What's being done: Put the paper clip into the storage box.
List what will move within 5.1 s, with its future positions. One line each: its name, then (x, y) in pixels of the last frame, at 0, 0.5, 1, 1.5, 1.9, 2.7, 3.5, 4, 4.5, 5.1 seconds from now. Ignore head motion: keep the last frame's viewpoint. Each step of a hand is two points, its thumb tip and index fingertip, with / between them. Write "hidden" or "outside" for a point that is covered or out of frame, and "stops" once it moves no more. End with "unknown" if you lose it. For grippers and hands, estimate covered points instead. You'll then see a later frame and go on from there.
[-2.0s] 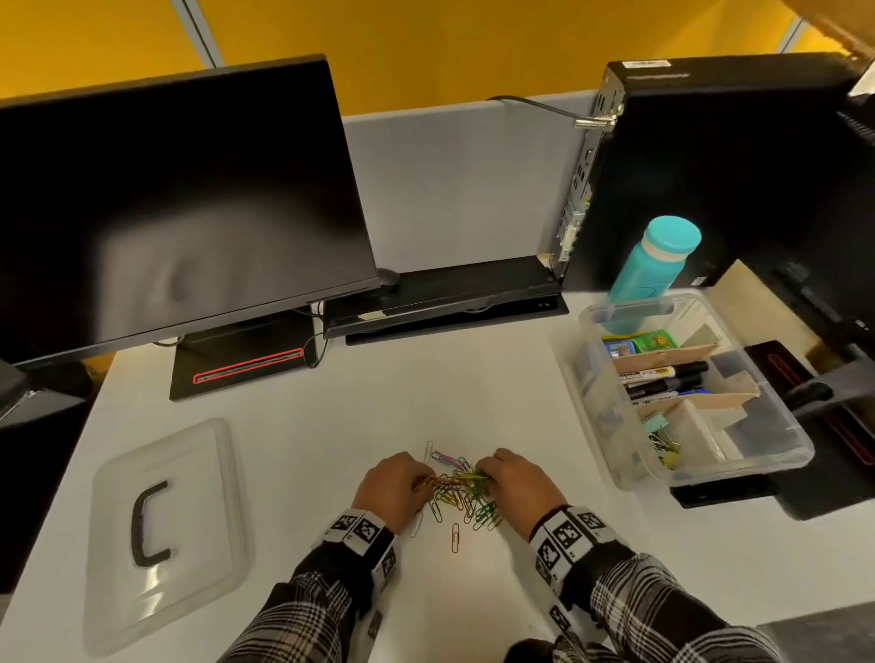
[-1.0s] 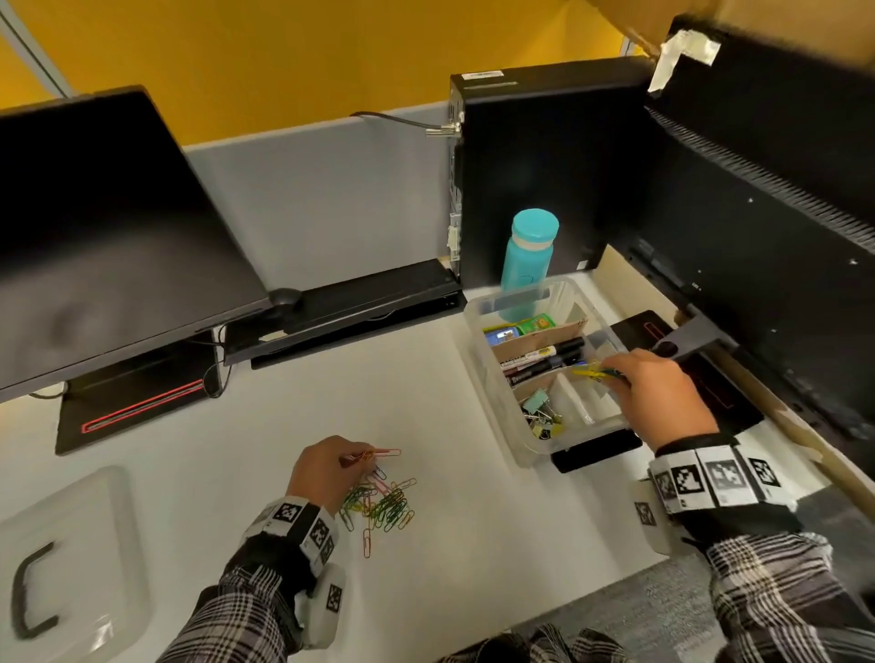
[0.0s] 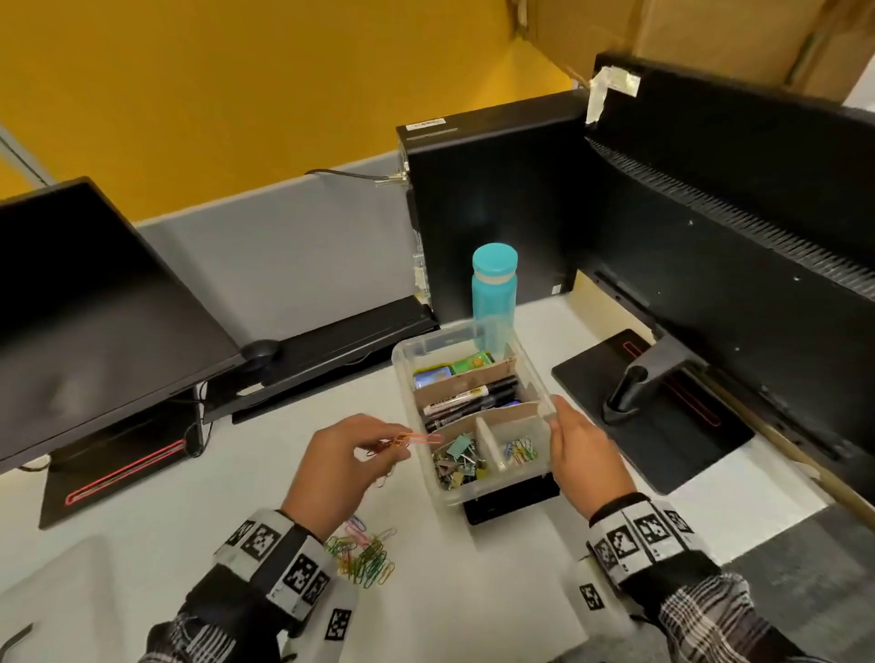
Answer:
clear plastic storage box: (474, 410) (432, 390) (432, 404) stops
bunch of colored paper clips: (361, 556) (361, 556) (361, 556) (361, 556) (359, 563) (370, 542) (475, 409) (471, 441) hidden hidden
bunch of colored paper clips: hidden hidden hidden hidden hidden (334, 557) (320, 558) (335, 512) (492, 411) hidden
left hand: (409, 451)/(416, 433) (492, 415)/(485, 419) (339, 421)/(348, 405) (319, 598)/(285, 554) (349, 609)/(315, 523) (327, 551)/(330, 546) (321, 547)/(333, 539) (338, 520)/(346, 510) (486, 403)/(481, 406) (298, 468)/(311, 456)
right hand: (555, 421)/(549, 396) (511, 419)/(515, 385) (440, 436)/(433, 401) (343, 544)/(336, 491) (372, 594)/(344, 524) (365, 528)/(370, 523) (469, 411)/(472, 404) (509, 415)/(509, 397) (512, 429)/(518, 398) (370, 547)/(353, 520)

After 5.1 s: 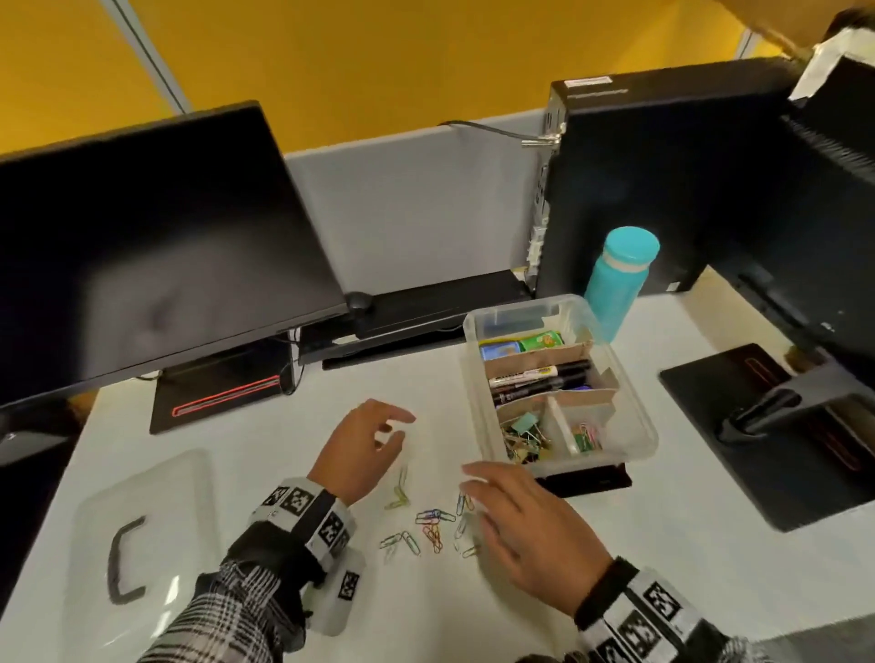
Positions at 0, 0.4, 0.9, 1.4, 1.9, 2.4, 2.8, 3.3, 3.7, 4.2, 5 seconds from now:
bunch of colored paper clips: (399, 541) (399, 541) (399, 541) (405, 530) (414, 519) (365, 509) (336, 530) (362, 537) (382, 543) (394, 542) (377, 512)
bunch of colored paper clips: (440, 524) (440, 524) (440, 524) (440, 524) (440, 524) (437, 520) (425, 521) (457, 516) hidden hidden hidden
left hand: (402, 429)/(416, 419) (399, 512)/(382, 453) (414, 564)/(419, 489) (413, 526)/(417, 510) (400, 517)/(410, 505) (361, 509)/(378, 499) (342, 515)/(346, 508) (398, 551)/(375, 524) (392, 537)/(387, 522) (391, 546)/(387, 529) (394, 481)/(384, 507)
right hand: (480, 523)/(462, 492) (454, 528)/(469, 466) (465, 571)/(483, 485) (472, 524)/(464, 522) (488, 511)/(472, 519) (434, 551)/(440, 497) (440, 514)/(433, 505) (469, 526)/(451, 504) (469, 529)/(462, 513) (481, 510)/(484, 520) (501, 529)/(515, 526)

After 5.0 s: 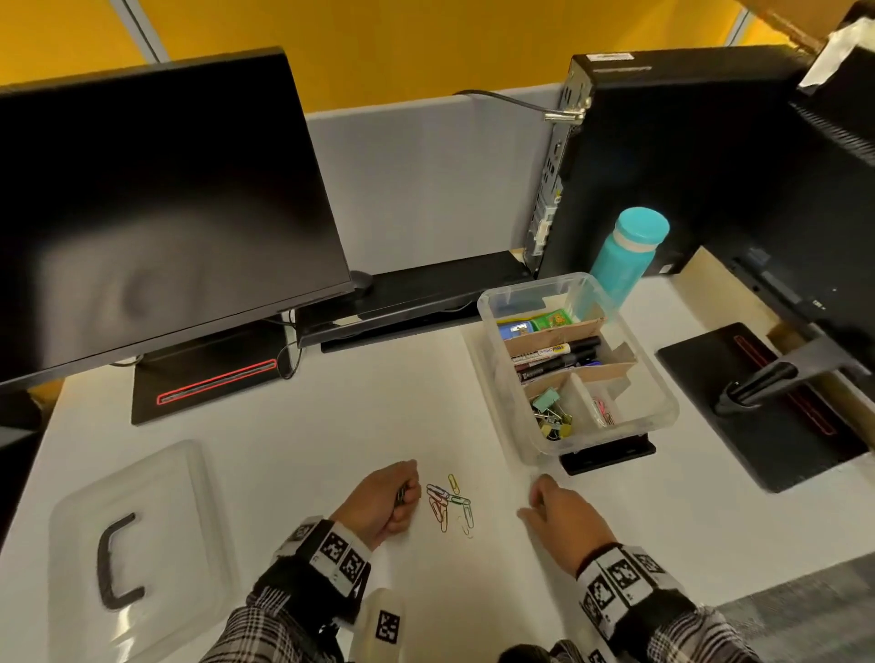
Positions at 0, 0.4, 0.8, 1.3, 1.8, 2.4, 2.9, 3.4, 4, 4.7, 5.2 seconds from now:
bunch of colored paper clips: (403, 493) (434, 499) (436, 500) (421, 506) (394, 495) (359, 481) (399, 538) (422, 618) (354, 535) (348, 510) (376, 495)
bunch of colored paper clips: hidden (462, 506) (450, 505) (521, 501) (452, 519) (504, 519) (462, 519) (473, 516) (449, 486) stops
left hand: (413, 463)/(408, 488) (439, 509)/(448, 475) (434, 491)/(427, 488) (423, 497)/(415, 496) (417, 499)/(412, 484) (366, 460)/(373, 457) (426, 536)/(407, 561) (429, 614)/(423, 603) (370, 537)/(365, 548) (358, 507)/(353, 517) (388, 493)/(380, 505)
right hand: (520, 504)/(534, 501) (449, 534)/(471, 492) (468, 508)/(458, 484) (507, 479)/(510, 493) (454, 516)/(456, 499) (483, 480)/(485, 511) (481, 525)/(467, 509) (470, 524)/(477, 522) (448, 488)/(466, 495) (449, 466)/(456, 464) (450, 476)/(448, 472)

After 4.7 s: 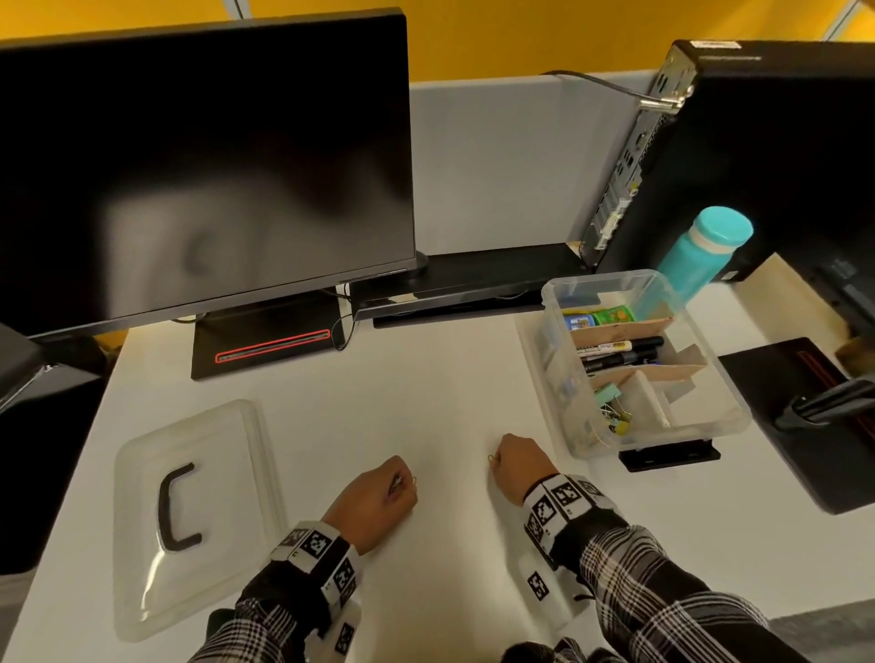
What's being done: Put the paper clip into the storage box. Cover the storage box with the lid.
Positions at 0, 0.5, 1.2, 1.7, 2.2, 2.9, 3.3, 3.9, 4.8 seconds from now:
clear lid with black handle: (197, 511) (197, 511) (197, 511) (197, 511) (197, 511) (202, 504) (207, 507) (421, 396) (637, 355)
bunch of colored paper clips: (401, 483) (430, 471) (501, 453) hidden hidden hidden hidden hidden hidden
bunch of colored paper clips: (492, 461) (499, 465) (662, 399) hidden hidden hidden hidden hidden hidden
left hand: (410, 480)/(404, 489) (441, 470)/(434, 481) (510, 450)/(503, 458) (714, 395)/(702, 381) (693, 392)/(674, 385) (214, 459)/(179, 429) (164, 513)/(133, 512) (349, 392)/(344, 371) (580, 329)/(564, 298)
right hand: (497, 451)/(502, 450) (502, 461)/(498, 456) (662, 390)/(647, 387) (729, 395)/(712, 367) (725, 393)/(712, 366) (418, 464)/(395, 446) (261, 526)/(263, 468) (497, 396)/(484, 360) (697, 366)/(700, 325)

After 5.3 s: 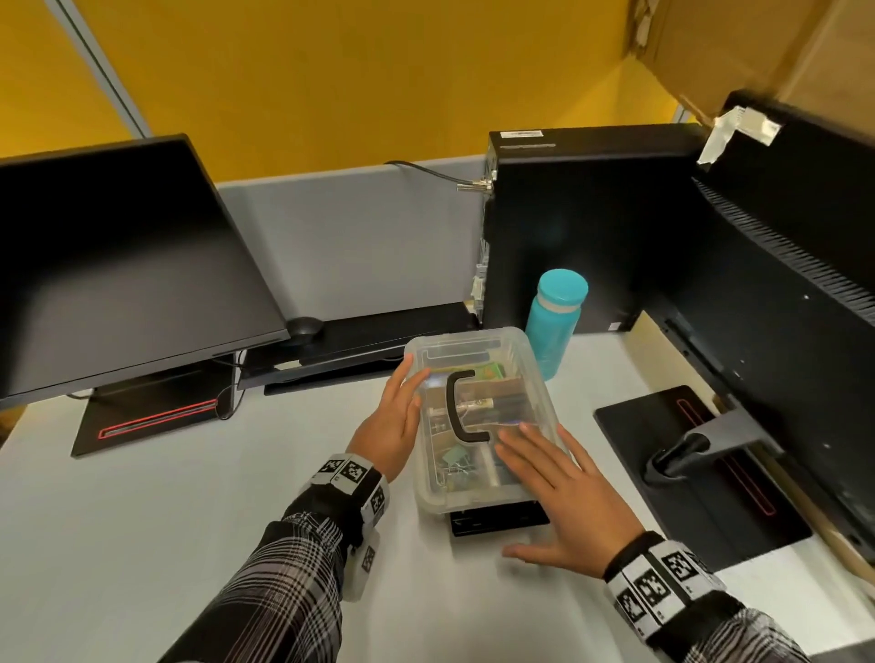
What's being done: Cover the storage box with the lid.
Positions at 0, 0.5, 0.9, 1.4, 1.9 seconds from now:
left hand: (424, 397)/(432, 367) (425, 406)/(427, 371) (429, 400)/(426, 376) (450, 356)/(424, 329) (465, 385)/(447, 335)
right hand: (505, 550)/(502, 449) (504, 514)/(496, 449) (507, 468)/(501, 430) (516, 427)/(503, 404) (522, 421)/(504, 397)

